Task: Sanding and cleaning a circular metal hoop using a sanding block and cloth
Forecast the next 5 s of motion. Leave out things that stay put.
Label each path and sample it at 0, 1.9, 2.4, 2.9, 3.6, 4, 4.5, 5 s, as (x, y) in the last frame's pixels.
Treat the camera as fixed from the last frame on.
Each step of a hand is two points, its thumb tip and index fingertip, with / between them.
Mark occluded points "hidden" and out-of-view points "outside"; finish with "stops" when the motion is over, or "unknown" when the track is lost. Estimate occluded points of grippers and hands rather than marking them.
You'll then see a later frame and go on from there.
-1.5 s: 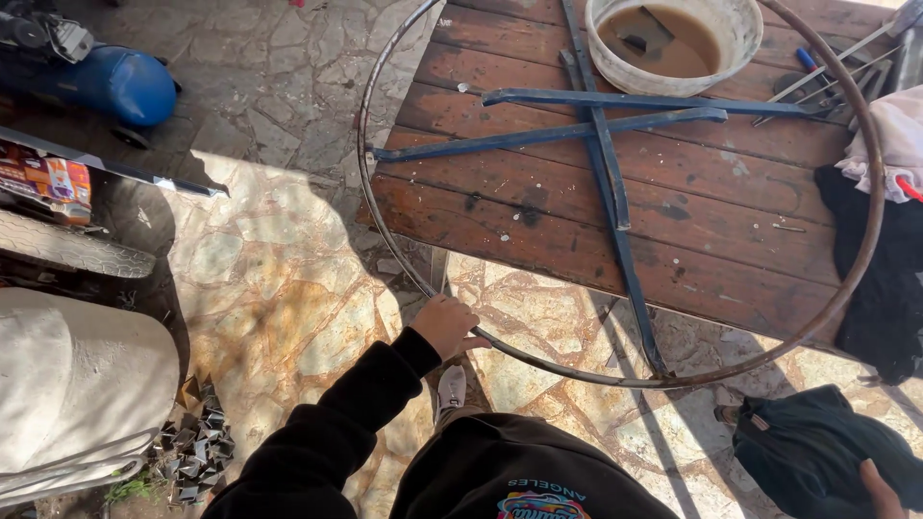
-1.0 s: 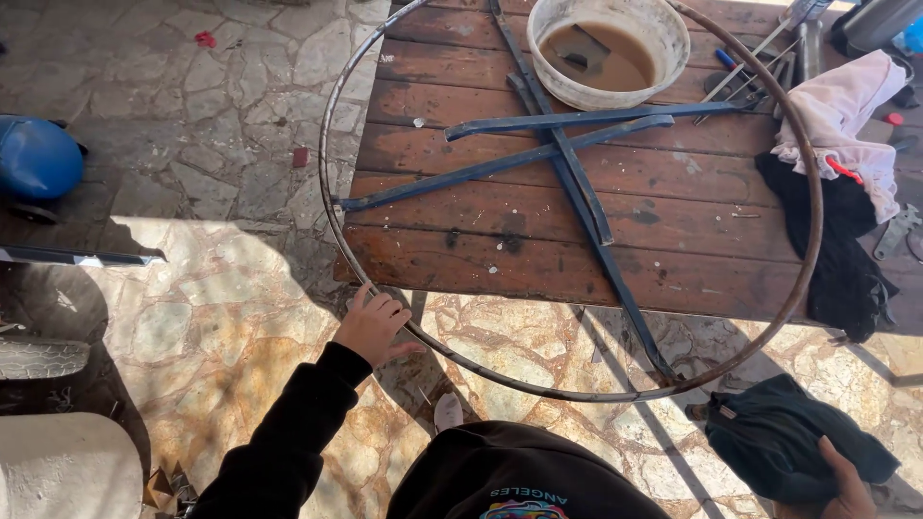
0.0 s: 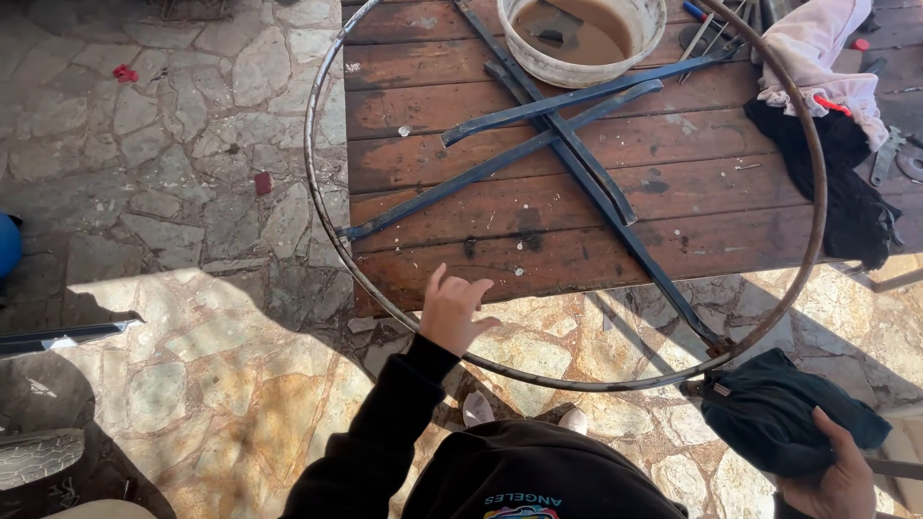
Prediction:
dark teal cloth: (782, 415) hidden outside outside outside stops
left hand: (497, 323)/(490, 287) (489, 384)/(430, 415) (646, 389)/(598, 392) (606, 379)/(583, 385) (583, 375)/(576, 371) (563, 376)/(562, 375) (481, 364)/(505, 356) (423, 364)/(463, 343)

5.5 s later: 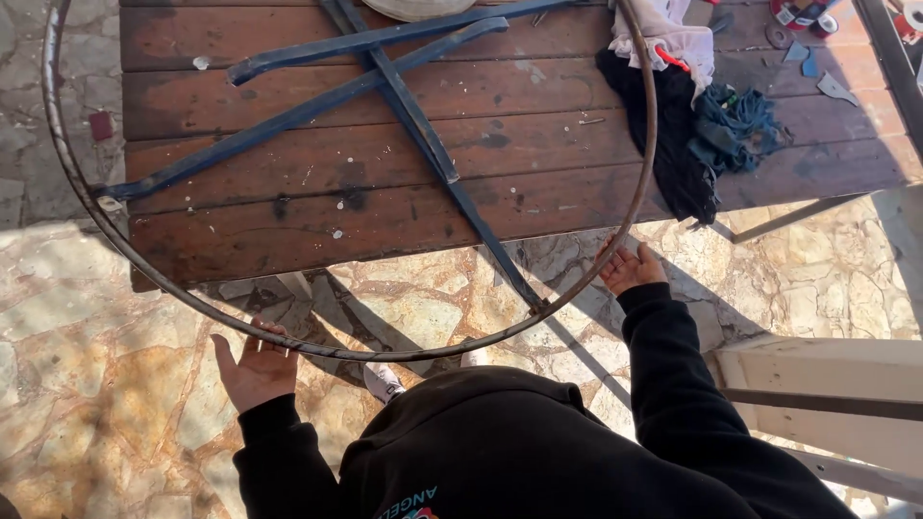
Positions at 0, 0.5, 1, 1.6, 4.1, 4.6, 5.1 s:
dark sandpaper sheet: hidden hidden hidden hidden hidden (417, 92) (408, 276)
left hand: (212, 336)/(254, 322) (235, 326)/(259, 318) (236, 328)/(269, 319) (274, 357)/(327, 332) (185, 301)/(173, 299) (299, 245)/(272, 232) (382, 280)/(351, 259)
right hand: (644, 239)/(610, 236) (639, 259)/(602, 258) (664, 271)/(614, 274) (695, 259)/(657, 257) unknown

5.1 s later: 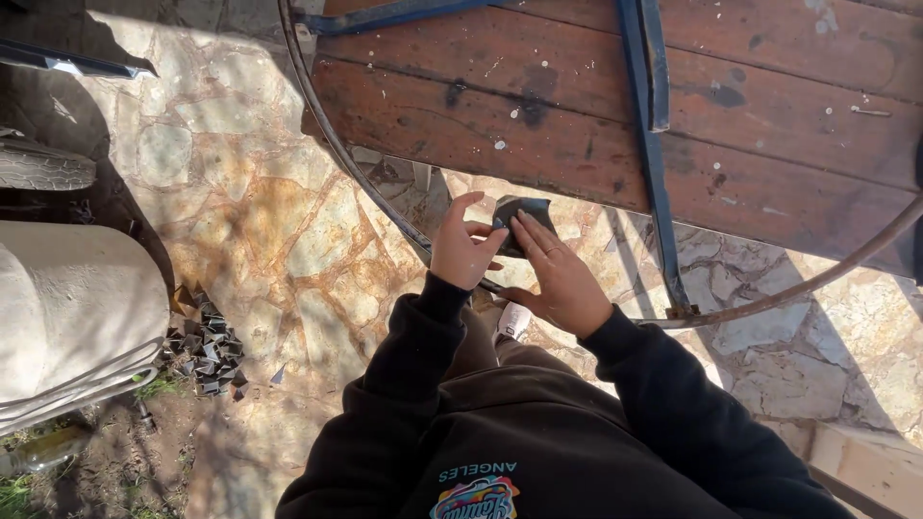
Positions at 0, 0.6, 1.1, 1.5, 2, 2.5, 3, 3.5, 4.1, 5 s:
dark sandpaper sheet: (521, 223) (448, 250) (466, 259) (482, 271) (488, 255) (497, 284) (515, 273) (587, 311) (613, 304) (507, 268)
left hand: (500, 230)/(477, 194) (384, 174)/(372, 165) (390, 180)/(385, 173) (392, 178)/(387, 170) (388, 173)/(383, 164) (395, 167)/(389, 159) (392, 170)/(381, 165) (386, 169)/(369, 170) stops
right hand: (502, 291)/(515, 221) (447, 265)/(455, 269) (460, 247)/(476, 256) (468, 266)/(489, 284) (488, 253)/(503, 251) (472, 271)/(494, 282) (511, 279)/(531, 300) (573, 312)/(587, 325) (602, 300)/(633, 335) (498, 257)/(521, 287)

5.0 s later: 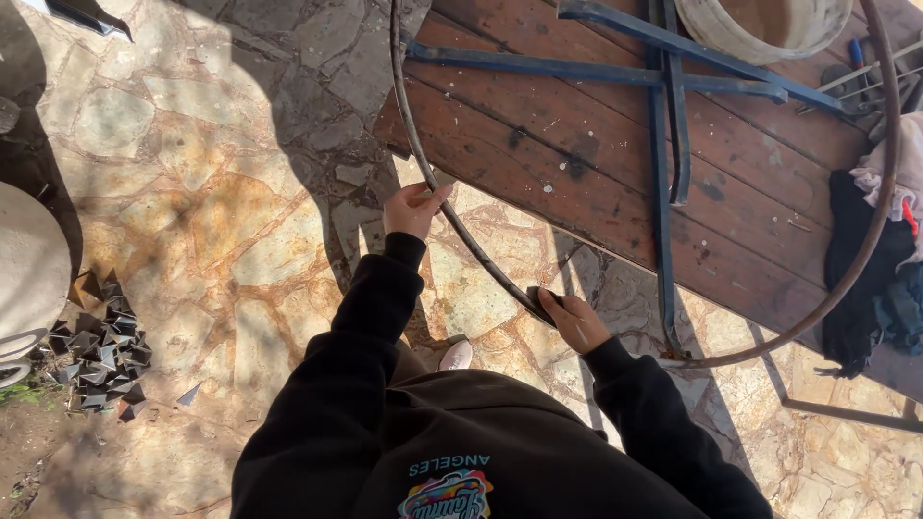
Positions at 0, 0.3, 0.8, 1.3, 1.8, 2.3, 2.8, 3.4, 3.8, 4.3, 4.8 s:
dark sandpaper sheet: (541, 301) (512, 277) (475, 238) (452, 188) (461, 207) (440, 162) (443, 170) (396, 76) (428, 112) (420, 118) (407, 71)
left hand: (454, 190)/(428, 187) (424, 139)/(405, 144) (421, 136)/(405, 129) (425, 133)/(400, 95) (428, 137)/(407, 100) (413, 78)/(389, 58) (414, 77)/(391, 67) (402, 63)/(387, 63) (417, 39)/(391, 31) (415, 33)/(381, 27) (416, 36)/(382, 28)
right hand: (537, 290)/(549, 322) (509, 265)/(514, 301) (481, 228)/(479, 262) (444, 170)/(447, 212) (459, 191)/(455, 225) (444, 158)/(435, 188) (439, 140)/(438, 177) (402, 58)/(391, 97) (427, 112)/(416, 138) (412, 98)/(410, 123) (405, 59)/(397, 77)

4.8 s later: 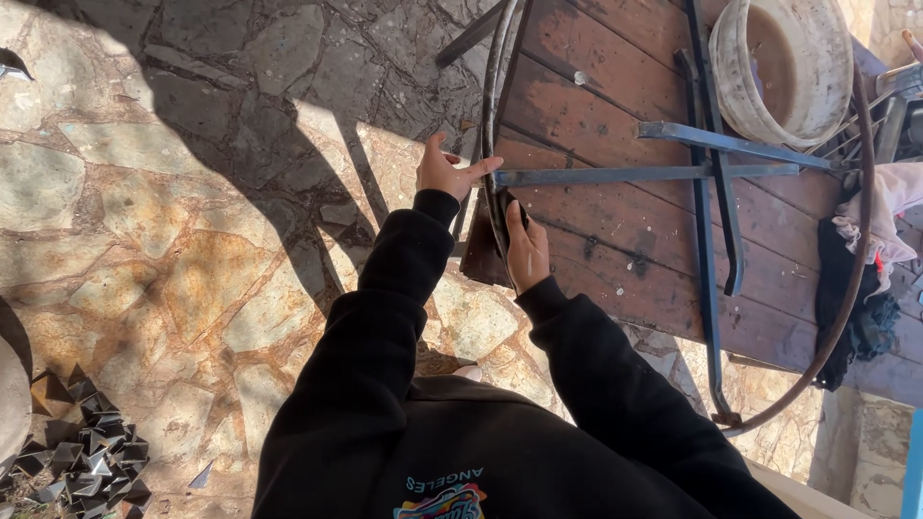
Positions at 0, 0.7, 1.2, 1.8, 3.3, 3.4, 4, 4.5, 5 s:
dark sandpaper sheet: (511, 213) (519, 242) (508, 240) (513, 260) (506, 239) (511, 243) (528, 319) (548, 333) (565, 353)
right hand: (515, 209)/(491, 212) (518, 242)/(500, 254) (507, 241)/(497, 222) (510, 237)/(508, 257) (506, 238)/(496, 253) (516, 242)/(494, 247) (524, 302)/(519, 323) (546, 336)/(537, 344) (563, 350)/(558, 361)

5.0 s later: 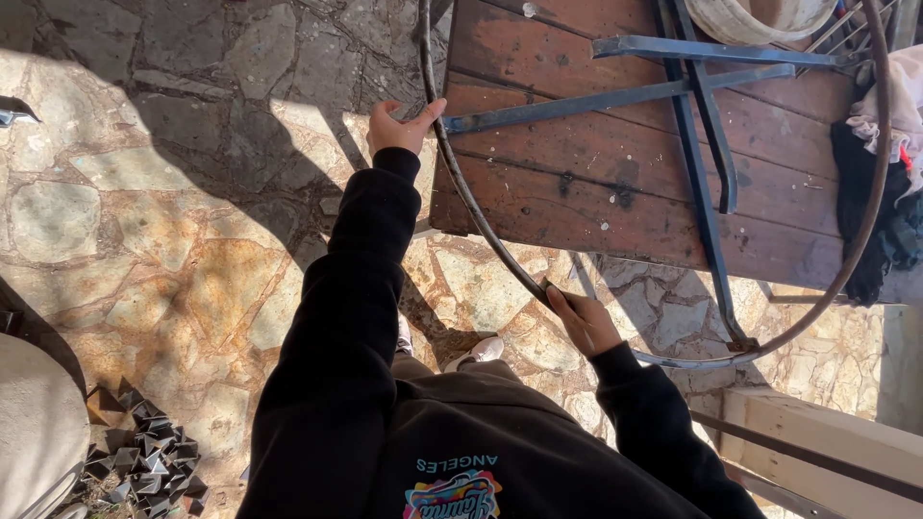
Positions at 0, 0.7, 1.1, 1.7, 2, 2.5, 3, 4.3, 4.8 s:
dark sandpaper sheet: (552, 294) (567, 303) (563, 302) (611, 324) (632, 337) (617, 328) (671, 353) (715, 342) (726, 344)
left hand: (445, 102)/(399, 107) (528, 268)/(501, 259) (527, 263)/(492, 254) (525, 259)/(489, 255) (522, 256)/(487, 253) (521, 255)/(482, 252) (514, 252)/(478, 252) (514, 253)/(490, 261) (513, 250)/(484, 256)
right hand: (547, 290)/(548, 304) (577, 304)/(580, 335) (581, 313)/(575, 332) (620, 322)/(619, 343) (636, 344)/(637, 360) (629, 336)/(638, 357) (673, 363)/(661, 365) (709, 354)/(703, 329) (723, 341)/(728, 366)

